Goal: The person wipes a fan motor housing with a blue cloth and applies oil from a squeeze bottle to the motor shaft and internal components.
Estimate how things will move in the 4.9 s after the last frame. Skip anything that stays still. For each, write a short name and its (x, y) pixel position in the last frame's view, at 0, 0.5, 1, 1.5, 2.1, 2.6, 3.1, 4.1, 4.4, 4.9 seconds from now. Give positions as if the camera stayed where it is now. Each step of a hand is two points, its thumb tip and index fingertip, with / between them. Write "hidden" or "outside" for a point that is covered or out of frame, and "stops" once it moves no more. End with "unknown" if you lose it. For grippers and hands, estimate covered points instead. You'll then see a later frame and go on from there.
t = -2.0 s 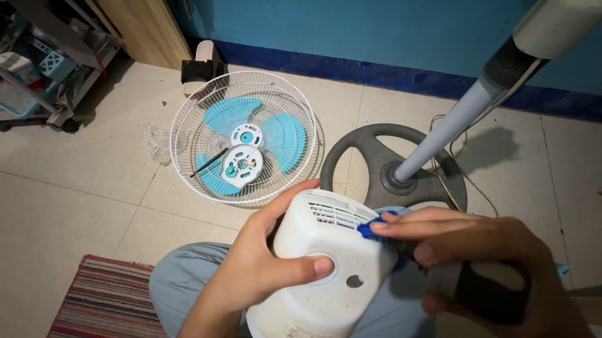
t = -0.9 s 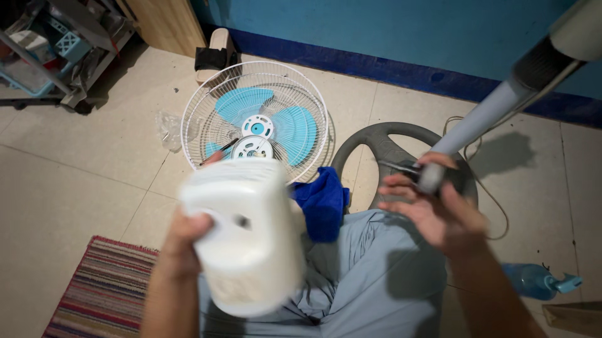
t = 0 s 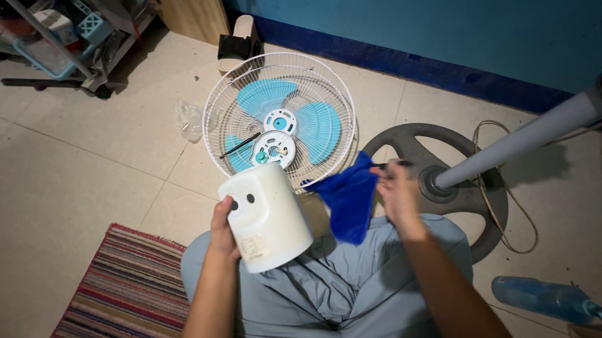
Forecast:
white plastic fan motor housing: (266, 218) (356, 218) (346, 223) (347, 291) (315, 281) (356, 286) (339, 278) (380, 267) (422, 279) (469, 266)
blue cloth: (348, 197) (428, 199) (446, 228) (416, 229) (409, 239) (425, 227) (407, 226) (453, 226) (498, 260) (524, 275)
black and gray stubby screwdriver: (393, 166) (493, 150) (523, 191) (534, 213) (466, 210) (480, 190) (479, 213) (537, 231) (583, 245) (517, 229)
left hand: (227, 198)/(252, 187) (354, 200)/(392, 193) (328, 232)/(380, 218) (328, 244)/(389, 227) (315, 250)/(388, 224) (298, 252)/(392, 217) (272, 230)/(382, 214) (358, 317)/(360, 194) (392, 320)/(415, 234) (451, 282)/(455, 234)
right hand: (391, 163)/(386, 165) (539, 143)/(491, 147) (553, 195)/(505, 189) (537, 214)/(531, 188) (437, 228)/(454, 192) (435, 206)/(453, 175) (480, 225)/(435, 199) (485, 238)/(507, 200) (510, 239)/(545, 207) (488, 238)/(487, 215)

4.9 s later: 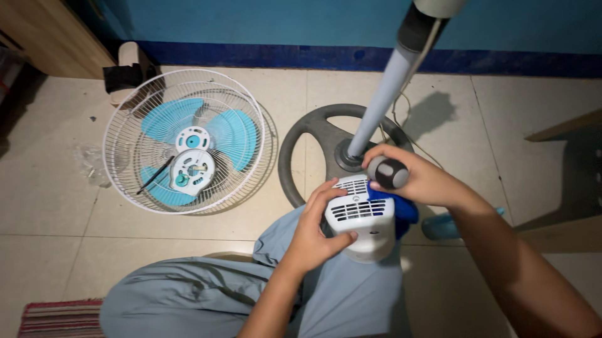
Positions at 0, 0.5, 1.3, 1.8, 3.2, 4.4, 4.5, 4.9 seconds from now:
white plastic fan motor housing: (363, 216) (381, 219) (380, 211) (384, 229) (382, 231) (379, 222) stops
blue cloth: (399, 207) (412, 214) (419, 201) (415, 197) (403, 194) (420, 197) (420, 197) (410, 192)
black and gray stubby screwdriver: (386, 172) (407, 175) (427, 157) (416, 166) (423, 175) (433, 166) (431, 165) (415, 169)
left hand: (354, 235)/(345, 193) (377, 194)/(375, 190) (400, 226)/(375, 161) (405, 247)/(380, 176) (400, 246)/(389, 199) (406, 216)/(378, 169) stops
right hand: (369, 187)/(363, 168) (389, 188)/(385, 166) (406, 175)/(407, 150) (396, 184)/(392, 162) (402, 191)/(397, 168) (406, 180)/(408, 158) (404, 179)/(406, 157) (392, 181)/(395, 159)

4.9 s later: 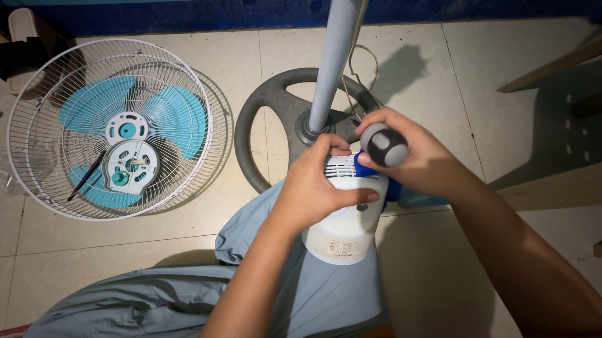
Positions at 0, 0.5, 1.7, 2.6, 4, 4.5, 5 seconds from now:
blue cloth: (378, 173) (377, 176) (372, 171) (374, 168) (376, 169) (376, 165) (333, 157)
black and gray stubby screwdriver: (383, 146) (386, 154) (415, 155) (423, 164) (426, 173) (428, 149) (382, 145)
left hand: (377, 199)/(345, 149) (360, 176)/(348, 159) (349, 167)/(351, 160) (350, 163)/(352, 160) (347, 165)/(352, 162) (347, 170)/(344, 165) (319, 188)/(315, 183)
right hand: (358, 162)/(361, 135) (361, 170)/(363, 139) (392, 169)/(404, 144) (396, 179)/(414, 149) (403, 193)/(414, 156) (417, 164)/(423, 136) (362, 149)/(388, 125)

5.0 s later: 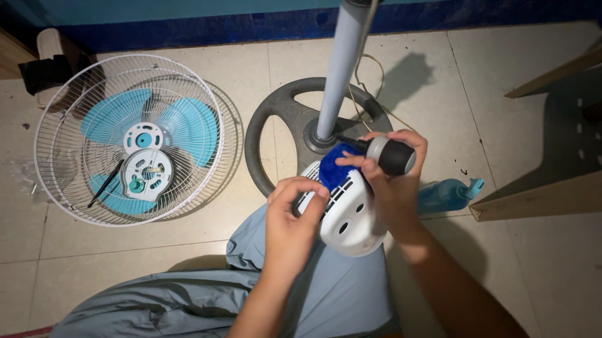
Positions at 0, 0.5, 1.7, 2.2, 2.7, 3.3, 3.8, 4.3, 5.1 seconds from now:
white plastic fan motor housing: (346, 208) (335, 207) (330, 231) stops
blue cloth: (339, 166) (348, 154) (364, 181) (363, 189) (363, 190) (367, 187) (359, 181) (350, 171) (347, 174)
black and gray stubby screwdriver: (388, 155) (391, 150) (367, 151) (355, 157) (349, 158) (335, 159) (337, 146) (368, 135) (357, 143)
left hand: (325, 196)/(321, 192) (331, 162)/(333, 160) (327, 182)/(329, 179) (328, 183)/(332, 176) (330, 180)/(327, 170) (332, 186)/(321, 162) (330, 180)/(312, 157) (329, 186)/(335, 174) (327, 184)/(332, 176)
right hand: (368, 158)/(393, 135) (370, 145)/(394, 131) (355, 182)/(348, 157) (344, 189)/(336, 165) (343, 190)/(330, 167) (334, 192)/(317, 168) (332, 176)/(319, 145) (366, 141)/(364, 113) (351, 159)/(346, 124)

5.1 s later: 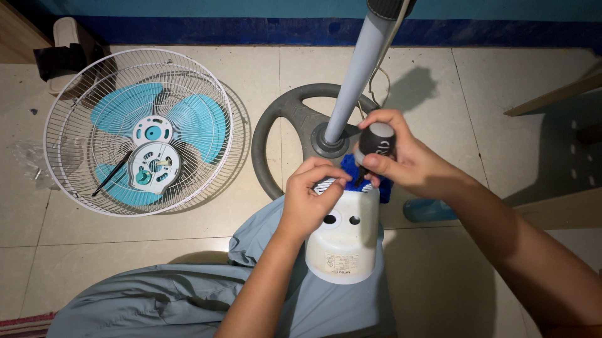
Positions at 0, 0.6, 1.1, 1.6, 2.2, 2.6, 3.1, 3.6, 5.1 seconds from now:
blue cloth: (363, 176) (362, 171) (353, 163) (352, 162) (350, 161) (361, 168) (364, 173) stops
black and gray stubby screwdriver: (374, 146) (383, 140) (375, 154) (378, 164) (375, 170) (400, 167) (412, 143) (408, 144) (407, 156)
left hand: (341, 184)/(346, 177) (356, 198)/(359, 188) (363, 195)/(362, 184) (364, 195)/(364, 184) (361, 193)/(361, 178) (354, 191)/(352, 176) (350, 203)/(347, 184) (348, 201)/(354, 180) (349, 201)/(355, 184)
right hand: (369, 161)/(364, 127) (381, 144)/(373, 124) (363, 180)/(365, 138) (367, 188)/(370, 148) (366, 194)/(365, 152) (393, 186)/(404, 153) (430, 144)/(414, 119) (424, 148)/(409, 120) (410, 164)/(409, 135)

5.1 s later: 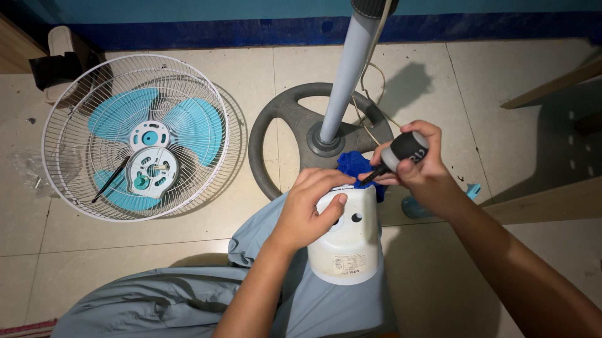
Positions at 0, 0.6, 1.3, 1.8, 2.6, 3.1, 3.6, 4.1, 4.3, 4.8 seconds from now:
black and gray stubby screwdriver: (402, 152) (408, 171) (407, 156) (398, 144) (395, 137) (394, 137) (400, 147) (409, 155) (408, 158) (417, 177)
left hand: (344, 199)/(350, 182) (339, 195)/(343, 178) (340, 198)/(344, 181) (337, 191)/(345, 168) (338, 191)/(348, 177) (340, 192)/(349, 179) (340, 195)/(349, 182) (346, 196)/(355, 185) (345, 198)/(353, 185) (344, 197)/(347, 184)
right hand: (404, 160)/(404, 131) (406, 180)/(418, 157) (409, 160)/(412, 135) (406, 145)/(399, 124) (402, 131)/(394, 117) (408, 130)/(394, 115) (408, 153)/(403, 126) (417, 161)/(414, 135) (415, 168)/(413, 138) (418, 192)/(428, 163)

